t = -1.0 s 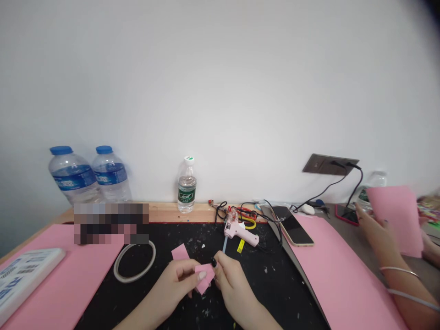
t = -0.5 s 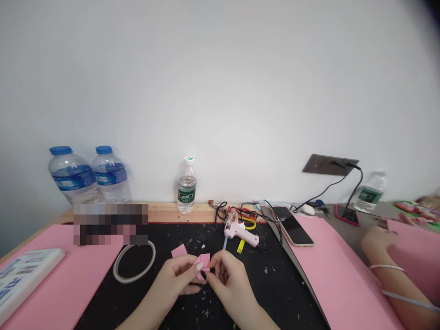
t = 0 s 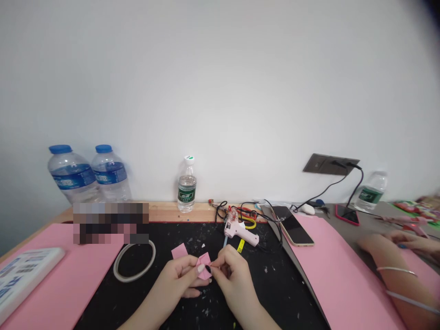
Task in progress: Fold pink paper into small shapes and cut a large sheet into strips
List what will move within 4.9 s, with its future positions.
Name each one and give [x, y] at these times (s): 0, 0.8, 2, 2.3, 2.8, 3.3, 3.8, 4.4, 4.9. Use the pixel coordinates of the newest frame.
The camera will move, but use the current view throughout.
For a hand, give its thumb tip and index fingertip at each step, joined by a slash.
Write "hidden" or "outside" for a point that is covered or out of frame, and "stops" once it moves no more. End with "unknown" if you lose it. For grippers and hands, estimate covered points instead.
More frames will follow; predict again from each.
small folded pink paper: [204, 266] [203, 265] [202, 266] [203, 267] [204, 265] [203, 269] [203, 272] [204, 269] [202, 274]
left hand: [207, 263]/[207, 270] [207, 262]/[208, 267] [207, 265]/[207, 255] [206, 267]/[206, 253] [199, 253]/[207, 255] [203, 264]/[203, 253] [206, 268]/[206, 257] [204, 265]/[205, 255] [205, 272]/[207, 262]
right hand: [214, 268]/[215, 274] [209, 273]/[209, 282] [213, 267]/[214, 282] [212, 267]/[216, 281] [215, 264]/[214, 272] [203, 282]/[203, 264] [206, 275]/[207, 273] [206, 282]/[209, 268] [207, 276]/[210, 276]

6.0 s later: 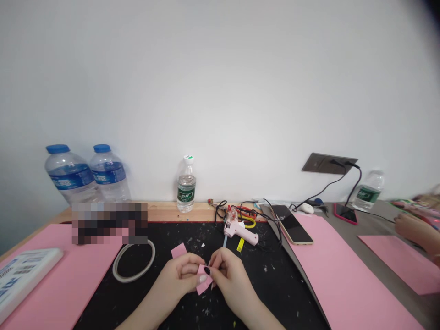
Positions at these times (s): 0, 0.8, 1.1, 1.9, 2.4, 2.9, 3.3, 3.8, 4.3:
small folded pink paper: [204, 279] [203, 276] [202, 274] [203, 281] [201, 265] stops
left hand: [208, 276]/[206, 267] [206, 269]/[201, 264] [205, 267]/[201, 262] [207, 276]/[204, 267] [203, 260]/[201, 255] [206, 265]/[202, 265] [206, 260]/[202, 263] [208, 265]/[205, 263] [208, 265]/[205, 263]
right hand: [210, 269]/[215, 273] [209, 265]/[215, 280] [207, 270]/[214, 277] [213, 269]/[215, 277] [212, 271]/[212, 266] [213, 270]/[213, 270] [211, 271]/[210, 279] [207, 275]/[208, 279] [211, 266]/[217, 282]

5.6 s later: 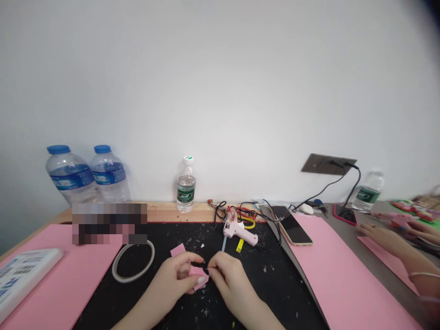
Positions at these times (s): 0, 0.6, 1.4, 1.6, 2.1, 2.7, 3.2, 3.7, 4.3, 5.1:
small folded pink paper: [199, 278] [200, 280] [200, 281] [202, 279] [203, 274] [204, 279] [204, 284] [203, 286] [202, 267] [203, 267]
left hand: [204, 276]/[204, 265] [205, 277]/[205, 262] [203, 285]/[208, 268] [208, 281]/[210, 266] [208, 270]/[207, 253] [206, 278]/[208, 255] [206, 284]/[208, 255] [207, 287]/[209, 256] [198, 254]/[202, 249] [205, 260]/[202, 251]
right hand: [211, 269]/[210, 278] [213, 271]/[207, 271] [207, 277]/[205, 281] [211, 273]/[209, 281] [215, 273]/[201, 278] [215, 265]/[215, 273] [208, 274]/[215, 287] [209, 276]/[215, 288] [210, 271]/[208, 272] [212, 278]/[205, 262]

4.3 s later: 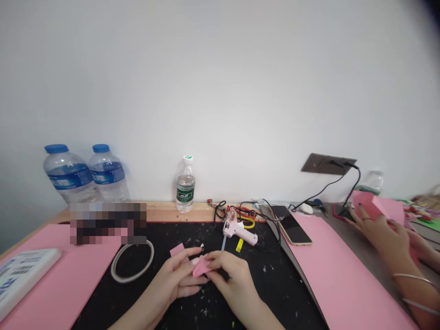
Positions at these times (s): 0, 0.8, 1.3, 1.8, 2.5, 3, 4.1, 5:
left hand: [197, 254]/[201, 249] [204, 260]/[201, 251] [202, 262]/[199, 251] [202, 266]/[201, 256] [201, 265]/[201, 254] [202, 265]/[200, 250] [204, 263]/[201, 253] [206, 265]/[205, 261]
right hand: [210, 271]/[207, 272] [211, 278]/[204, 262] [208, 268]/[208, 262] [205, 271]/[206, 267] [202, 280]/[205, 265] [202, 274]/[204, 265] [208, 271]/[208, 258] [212, 280]/[204, 267]

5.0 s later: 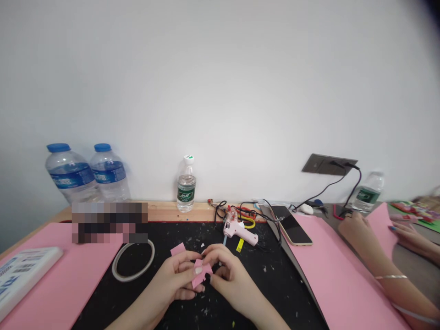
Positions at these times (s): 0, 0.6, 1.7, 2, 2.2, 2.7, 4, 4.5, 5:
small folded pink paper: [201, 273] [203, 274] [204, 273] [204, 273] [205, 272] [205, 273] [204, 277] [201, 264] [202, 264]
left hand: [206, 265]/[205, 261] [208, 265]/[204, 261] [207, 271]/[210, 257] [209, 274]/[212, 258] [208, 275]/[210, 257] [207, 276]/[207, 257] [207, 280]/[208, 262] [203, 269]/[203, 254] [202, 267]/[201, 256]
right hand: [212, 280]/[204, 267] [202, 285]/[204, 275] [209, 270]/[208, 276] [213, 268]/[213, 276] [213, 268]/[212, 273] [213, 265]/[213, 262] [208, 269]/[212, 285] [215, 265]/[213, 256] [214, 267]/[212, 265]

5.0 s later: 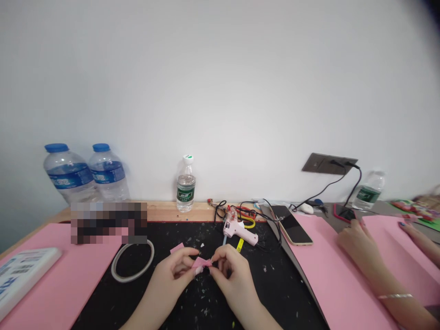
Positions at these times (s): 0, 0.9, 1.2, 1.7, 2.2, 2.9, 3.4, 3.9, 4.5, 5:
small folded pink paper: [201, 264] [203, 260] [205, 262] [209, 261] [209, 261] [201, 267] [205, 266] [203, 267] [202, 277] [202, 270]
left hand: [201, 267]/[201, 257] [197, 265]/[196, 260] [199, 267]/[200, 262] [201, 263]/[208, 255] [200, 264]/[208, 253] [204, 270]/[203, 266] [203, 270]/[201, 272] [203, 267]/[196, 266] [208, 284]/[204, 279] [205, 274]/[204, 278]
right hand: [214, 268]/[212, 266] [216, 268]/[214, 263] [213, 269]/[209, 266] [214, 260]/[213, 262] [212, 261]/[213, 262] [205, 271]/[206, 272] [208, 265]/[213, 273] [205, 267]/[210, 272] [205, 272]/[209, 286] [210, 268]/[212, 275]

